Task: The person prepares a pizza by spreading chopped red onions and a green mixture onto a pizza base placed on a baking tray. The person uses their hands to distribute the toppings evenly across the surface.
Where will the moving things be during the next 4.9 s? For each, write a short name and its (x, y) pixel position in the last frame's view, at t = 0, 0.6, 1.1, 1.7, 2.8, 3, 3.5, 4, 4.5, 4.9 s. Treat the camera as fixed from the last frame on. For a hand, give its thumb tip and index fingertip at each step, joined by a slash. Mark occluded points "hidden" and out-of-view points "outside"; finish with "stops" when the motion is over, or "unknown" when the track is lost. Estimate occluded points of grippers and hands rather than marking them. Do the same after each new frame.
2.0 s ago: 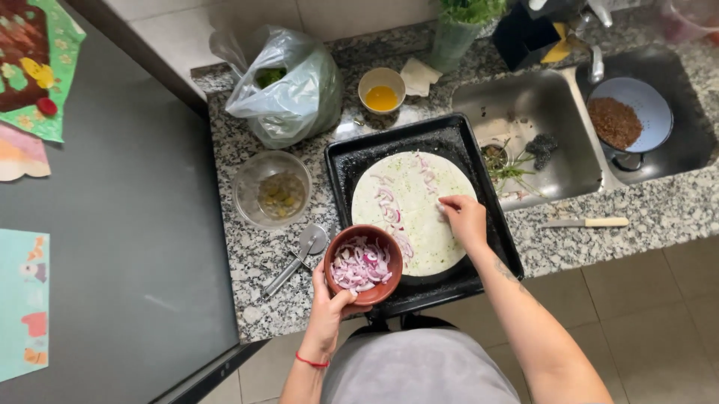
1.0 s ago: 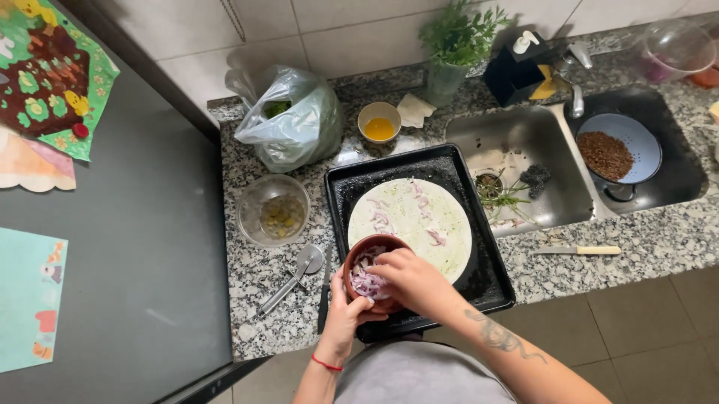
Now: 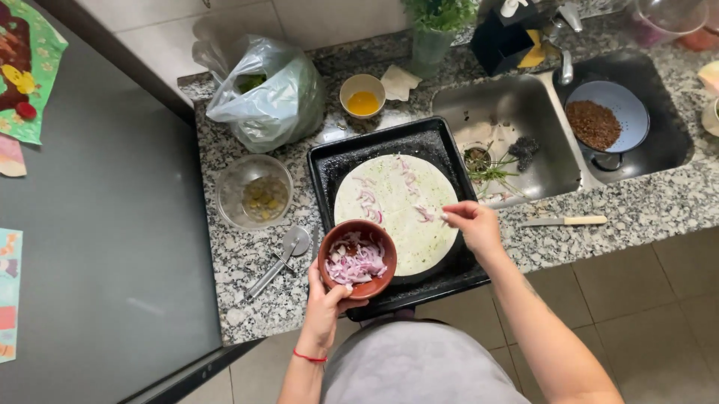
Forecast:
terracotta bowl of chopped red onion: (357, 259) (358, 268) (362, 266) (383, 258) (368, 265) (368, 264) stops
left hand: (350, 288)/(329, 255) (351, 298)/(330, 263) (353, 296)/(333, 262) (376, 293)/(358, 255) (358, 296)/(338, 259) (359, 294)/(338, 258) (356, 294)/(334, 258) stops
right hand: (444, 217)/(443, 210) (433, 226)/(429, 222) (439, 250)/(435, 241) (377, 275)/(380, 274) (438, 244)/(434, 239) (439, 245)/(430, 237) (437, 246)/(430, 242) (424, 209)/(419, 204) (421, 198)/(413, 192) (416, 200)/(411, 195)

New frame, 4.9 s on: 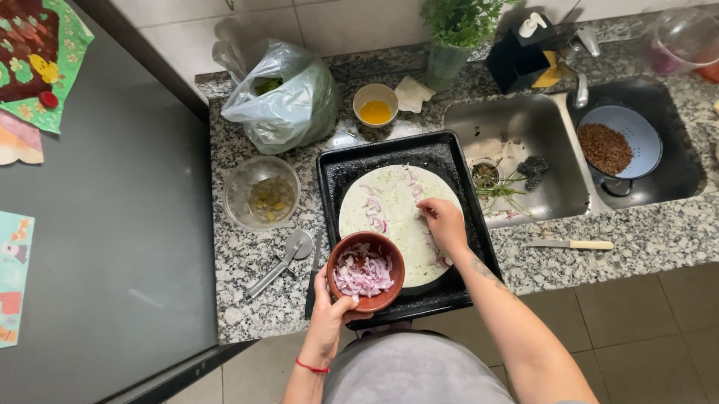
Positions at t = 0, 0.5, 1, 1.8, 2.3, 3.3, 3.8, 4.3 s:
terracotta bowl of chopped red onion: (365, 272) (364, 269) (368, 272) (370, 268) (371, 258) (428, 259) (400, 269) (379, 278)
left hand: (355, 299)/(336, 264) (353, 299)/(333, 263) (358, 302)/(339, 264) (362, 300)/(344, 263) (361, 287)/(349, 253) (411, 284)/(403, 242) (383, 297)/(374, 258) (366, 305)/(354, 266)
right hand: (423, 212)/(418, 206) (446, 261)/(441, 255) (434, 234)/(431, 228) (380, 279)/(365, 273) (387, 309)/(383, 284) (416, 286)/(421, 269) (412, 294)/(404, 285) (408, 276)/(408, 268)

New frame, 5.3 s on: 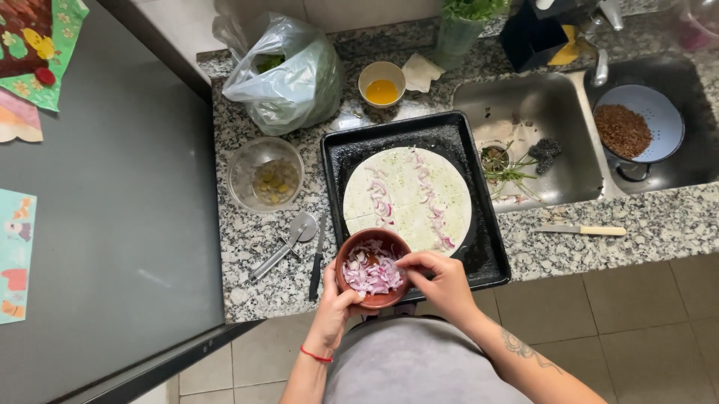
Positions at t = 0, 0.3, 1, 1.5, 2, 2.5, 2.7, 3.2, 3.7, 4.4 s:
terracotta bowl of chopped red onion: (374, 268) (376, 263) (372, 265) (365, 275) (342, 294) (338, 279) (332, 286) (315, 300) stops
left hand: (361, 296)/(347, 259) (362, 292)/(348, 253) (360, 294)/(345, 255) (353, 306)/(339, 270) (335, 326)/(315, 290) (328, 310)/(308, 277) (323, 318)/(300, 284) (309, 333)/(285, 302) stops
right hand: (408, 270)/(397, 267) (418, 256)/(414, 250) (400, 270)/(396, 263) (382, 298)/(365, 294) (361, 310)/(362, 313) (380, 215)/(377, 207) (376, 170)/(377, 164) (376, 167)/(365, 162) (382, 170)/(356, 160) (365, 176)/(366, 171)

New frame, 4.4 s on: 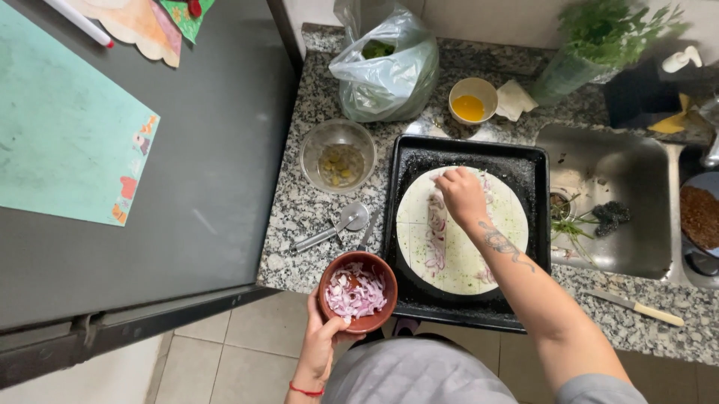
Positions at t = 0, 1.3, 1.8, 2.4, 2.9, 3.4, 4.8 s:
terracotta bowl of chopped red onion: (357, 292) hidden hidden (597, 304) (692, 379) outside outside
left hand: (346, 322)/(327, 285) outside outside outside (619, 345)/(638, 307) outside outside

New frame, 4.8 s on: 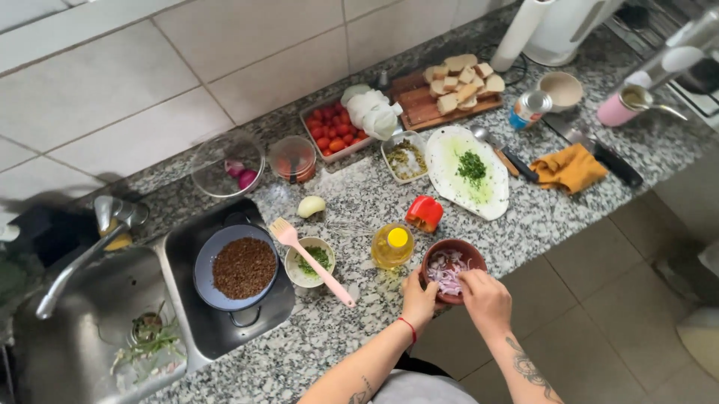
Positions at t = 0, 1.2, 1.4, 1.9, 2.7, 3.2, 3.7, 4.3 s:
square plastic container of chopped green olives: (407, 156) (329, 211) (215, 381) outside outside outside outside outside
left hand: (433, 284)/(424, 268) (239, 382)/(235, 323) outside outside outside outside outside outside
right hand: (461, 279)/(460, 278) (372, 223)/(357, 210) (231, 389)/(222, 373) outside outside outside outside outside

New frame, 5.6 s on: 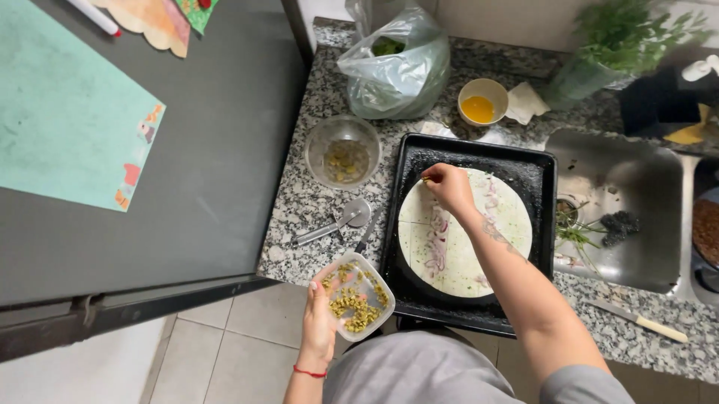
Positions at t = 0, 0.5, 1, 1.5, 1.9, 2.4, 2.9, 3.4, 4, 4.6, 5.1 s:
square plastic container of chopped green olives: (354, 296) (350, 297) (353, 296) (352, 297) (353, 297) (352, 298) (349, 299) (351, 298) (349, 299) (351, 299) (383, 266)
left hand: (312, 279)/(337, 265) (309, 283)/(329, 269) (313, 279)/(332, 267) (311, 280)/(332, 267) (311, 281)/(332, 267) (309, 282)/(333, 267) (305, 283)/(330, 269) (309, 282)/(330, 268) (307, 283)/(327, 269) (310, 282)/(331, 268) (349, 247)/(364, 235)
right hand: (430, 183)/(423, 177) (421, 190)/(415, 190) (422, 196)/(417, 198) (423, 204)/(415, 202) (429, 215)/(413, 209) (423, 212)/(416, 209) (420, 188)/(419, 187) (428, 193)/(416, 187) (430, 209)/(414, 204) (427, 210)/(423, 200) (386, 288)/(362, 267)

